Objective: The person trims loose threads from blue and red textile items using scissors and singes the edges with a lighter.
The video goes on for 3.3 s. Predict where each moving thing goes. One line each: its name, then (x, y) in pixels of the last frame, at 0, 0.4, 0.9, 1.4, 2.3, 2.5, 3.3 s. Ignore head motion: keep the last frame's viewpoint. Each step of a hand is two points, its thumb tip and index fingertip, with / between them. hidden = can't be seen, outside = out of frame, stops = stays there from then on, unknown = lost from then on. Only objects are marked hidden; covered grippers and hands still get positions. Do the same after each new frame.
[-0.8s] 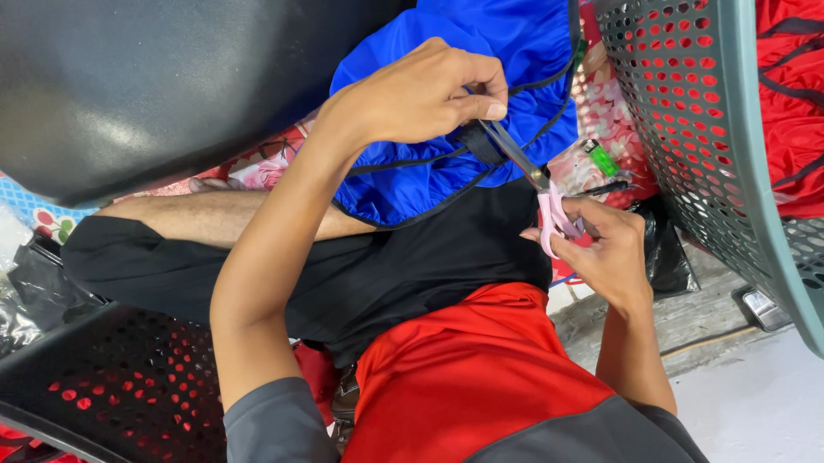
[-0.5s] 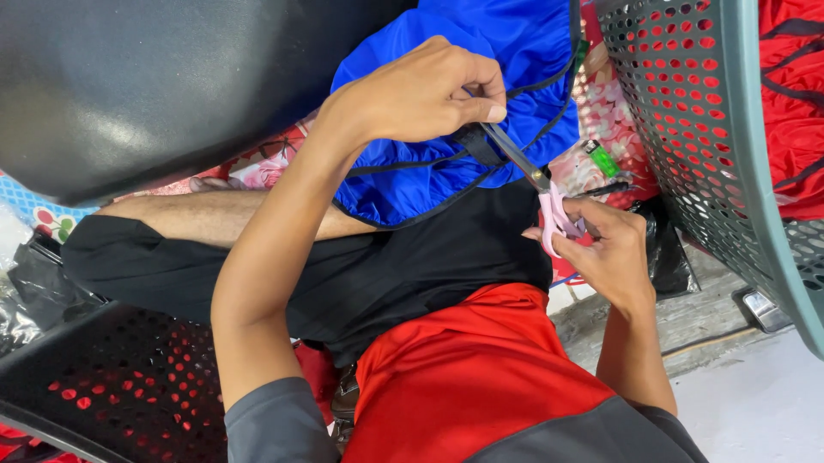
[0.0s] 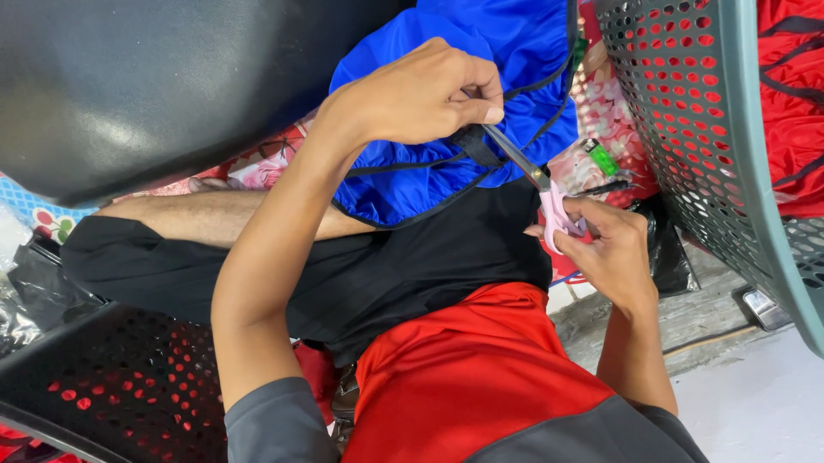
pink-handled scissors: (545, 184) (557, 187) (572, 189) (571, 190) (564, 189) (570, 187) (575, 184)
left hand: (484, 117)/(483, 117) (501, 103)/(492, 99) (466, 121)/(463, 115) (471, 134)/(467, 130) (468, 119)/(470, 121) stops
right hand: (556, 239)/(561, 213) (558, 237)/(567, 213) (565, 240)/(579, 217) (563, 239)/(578, 217) (584, 243)/(600, 211) (594, 240)/(611, 212) (601, 232)/(619, 206)

